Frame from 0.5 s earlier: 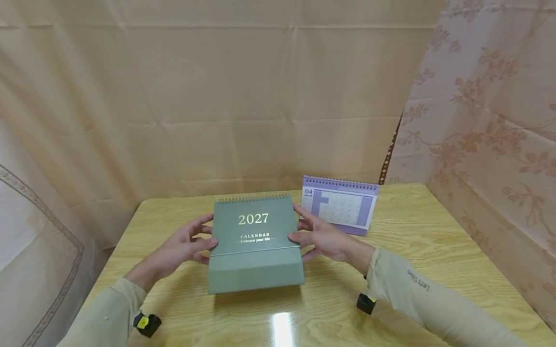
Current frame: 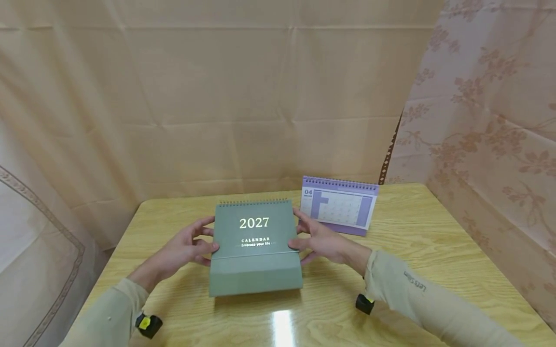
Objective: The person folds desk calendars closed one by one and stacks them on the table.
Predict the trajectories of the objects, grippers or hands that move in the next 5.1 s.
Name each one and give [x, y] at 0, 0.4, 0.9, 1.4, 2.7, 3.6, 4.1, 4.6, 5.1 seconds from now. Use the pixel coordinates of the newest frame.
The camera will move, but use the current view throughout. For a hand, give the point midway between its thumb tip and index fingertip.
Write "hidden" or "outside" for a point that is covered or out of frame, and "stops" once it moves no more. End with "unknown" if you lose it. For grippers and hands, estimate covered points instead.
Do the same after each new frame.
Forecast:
green desk calendar: [255, 247] [254, 250] [254, 252] [255, 257] [252, 261] [253, 262] stops
left hand: [219, 229] [219, 233] [217, 239] [220, 243] [218, 249] [219, 253] [222, 257] stops
right hand: [291, 223] [289, 227] [287, 235] [287, 239] [281, 248] [282, 254] [285, 259] [285, 250] [284, 253]

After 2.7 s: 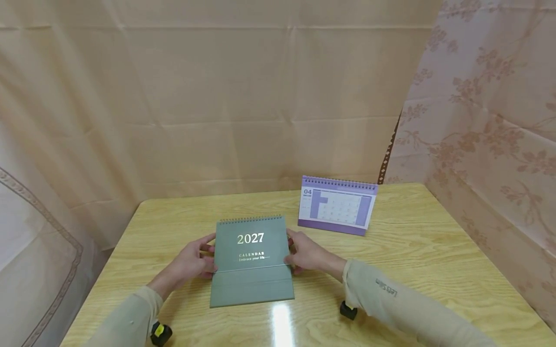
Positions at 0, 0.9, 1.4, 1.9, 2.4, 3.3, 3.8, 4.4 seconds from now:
left hand: [217, 250] [219, 253] [222, 257] [225, 259] [225, 260] [224, 259] [230, 262] [250, 240]
right hand: [281, 248] [281, 254] [284, 259] [284, 250] [284, 253] [284, 254] [294, 245] [322, 222]

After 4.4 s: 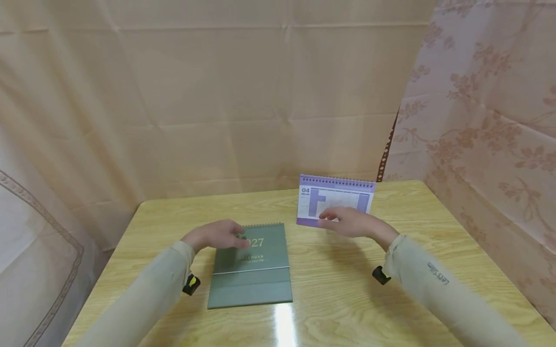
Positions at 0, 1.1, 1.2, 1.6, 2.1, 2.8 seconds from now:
left hand: [248, 239] [275, 217] [277, 214] [286, 202] [291, 183] [299, 177]
right hand: [320, 221] [372, 214] [373, 208] [377, 199] [376, 188] [367, 185]

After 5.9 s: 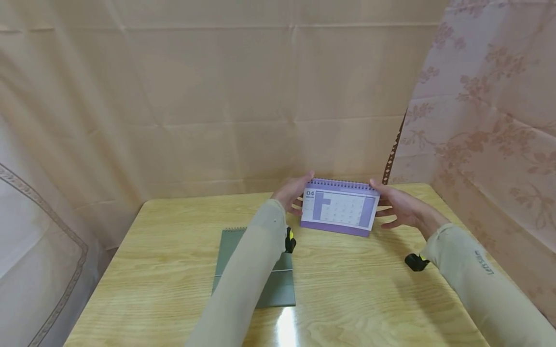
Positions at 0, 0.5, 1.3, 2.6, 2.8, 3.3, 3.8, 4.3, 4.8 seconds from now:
left hand: [315, 181] [315, 180] [315, 178] [310, 169] [309, 169] [311, 169] [311, 168] [311, 174] [313, 175]

